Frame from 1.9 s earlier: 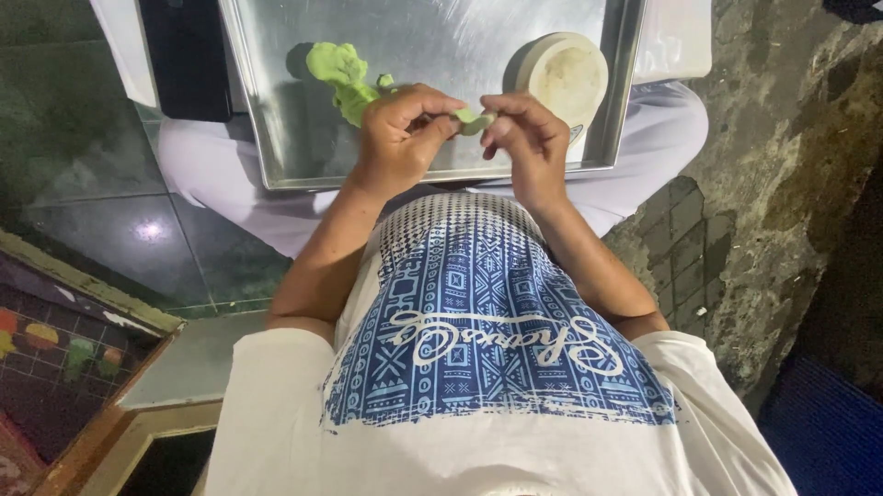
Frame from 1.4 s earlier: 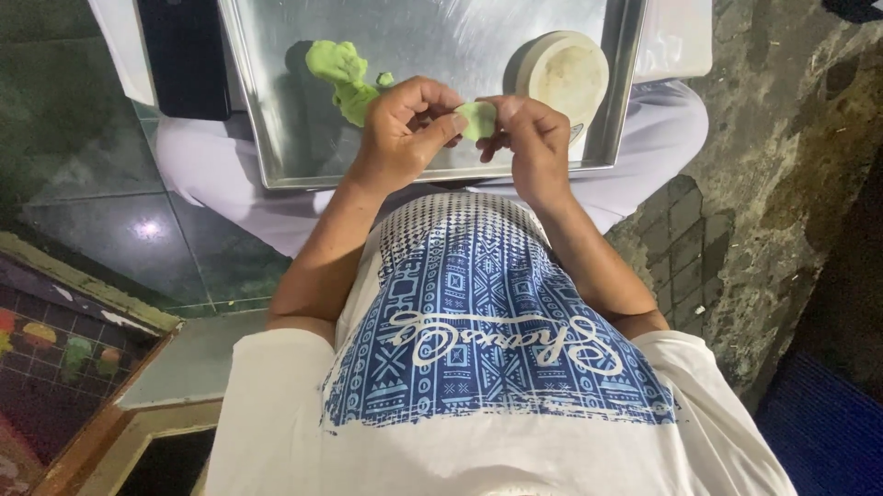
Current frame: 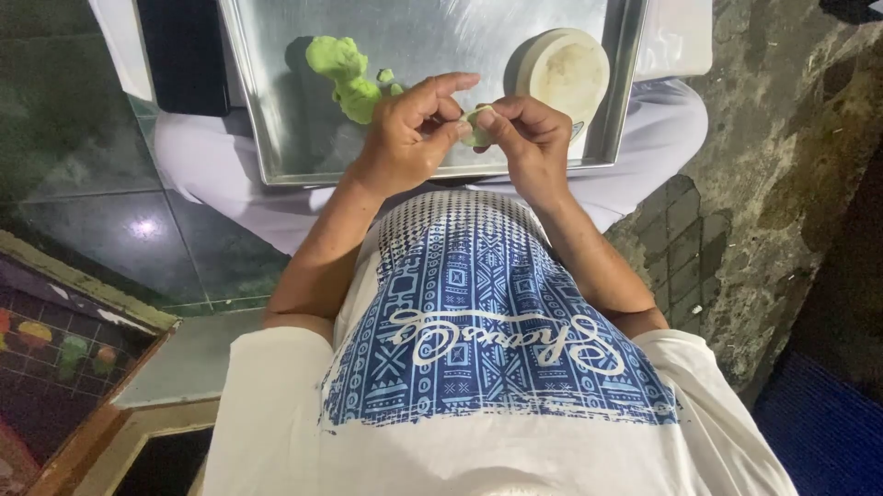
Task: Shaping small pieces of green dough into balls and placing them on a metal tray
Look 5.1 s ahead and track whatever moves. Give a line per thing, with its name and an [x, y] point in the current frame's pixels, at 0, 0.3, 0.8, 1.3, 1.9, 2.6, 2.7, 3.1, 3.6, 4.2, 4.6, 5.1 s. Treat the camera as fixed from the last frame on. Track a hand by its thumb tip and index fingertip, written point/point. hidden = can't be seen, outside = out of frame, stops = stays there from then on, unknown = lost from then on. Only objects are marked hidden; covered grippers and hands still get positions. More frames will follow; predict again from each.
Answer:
small piece of green dough: [476, 127] [479, 115] [473, 128] [480, 123] [469, 111] [488, 98] [485, 98] [485, 106] [488, 111] [489, 120] [491, 122] [501, 137]
left hand: [468, 122]/[477, 81] [474, 129]/[469, 93] [466, 118]/[474, 122] [464, 125]/[464, 103] [457, 106]/[448, 100] [489, 135]/[485, 103] [482, 127]/[477, 94] [475, 127]/[468, 85] [474, 128]/[470, 99] [484, 137]/[476, 118] [481, 128]/[480, 123] [503, 168]/[497, 136]
right hand: [483, 114]/[480, 123] [487, 107]/[486, 105] [486, 120]/[476, 113] [491, 119]/[482, 103] [497, 114]/[475, 103] [483, 117]/[490, 96] [487, 118]/[493, 101] [499, 117]/[498, 101] [498, 122]/[509, 101] [490, 132]/[502, 105] [471, 133]/[476, 118] [465, 132]/[481, 132]

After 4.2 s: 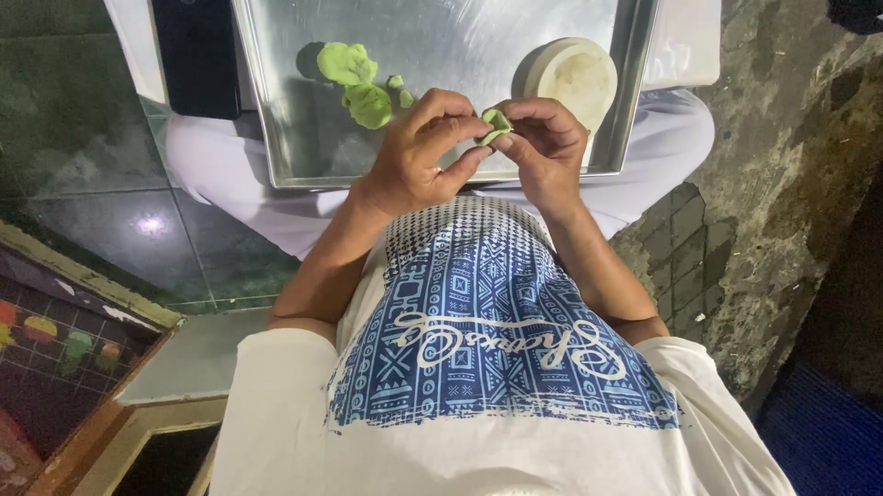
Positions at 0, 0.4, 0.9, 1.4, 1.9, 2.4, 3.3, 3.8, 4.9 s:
small piece of green dough: [495, 127] [497, 129] [506, 144] hidden hidden hidden [500, 147] [501, 147] [506, 149]
left hand: [490, 144]/[483, 125] [487, 135]/[486, 130] [508, 175]/[502, 143] [514, 178]/[502, 153] [505, 179]/[489, 162] [512, 179]/[506, 156] [503, 155]/[508, 149] [507, 154]/[507, 147] [478, 171]/[511, 164]
right hand: [496, 138]/[509, 112] [477, 139]/[483, 124] [471, 138]/[487, 138] [485, 147]/[481, 143] [479, 142]/[494, 149] [475, 144]/[485, 151] [477, 147]/[486, 159] [481, 144]/[474, 146] [491, 137]/[492, 151]

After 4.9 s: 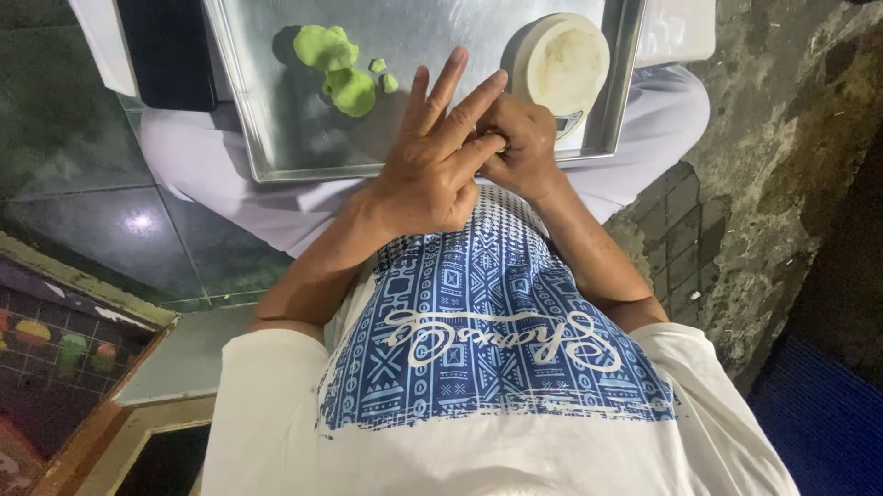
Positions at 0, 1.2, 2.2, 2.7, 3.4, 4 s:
left hand: [468, 160]/[502, 152] [484, 142]/[471, 140] [474, 131]/[469, 130] stops
right hand: [480, 124]/[482, 138] [488, 139]/[479, 116] [488, 139]/[483, 126] stops

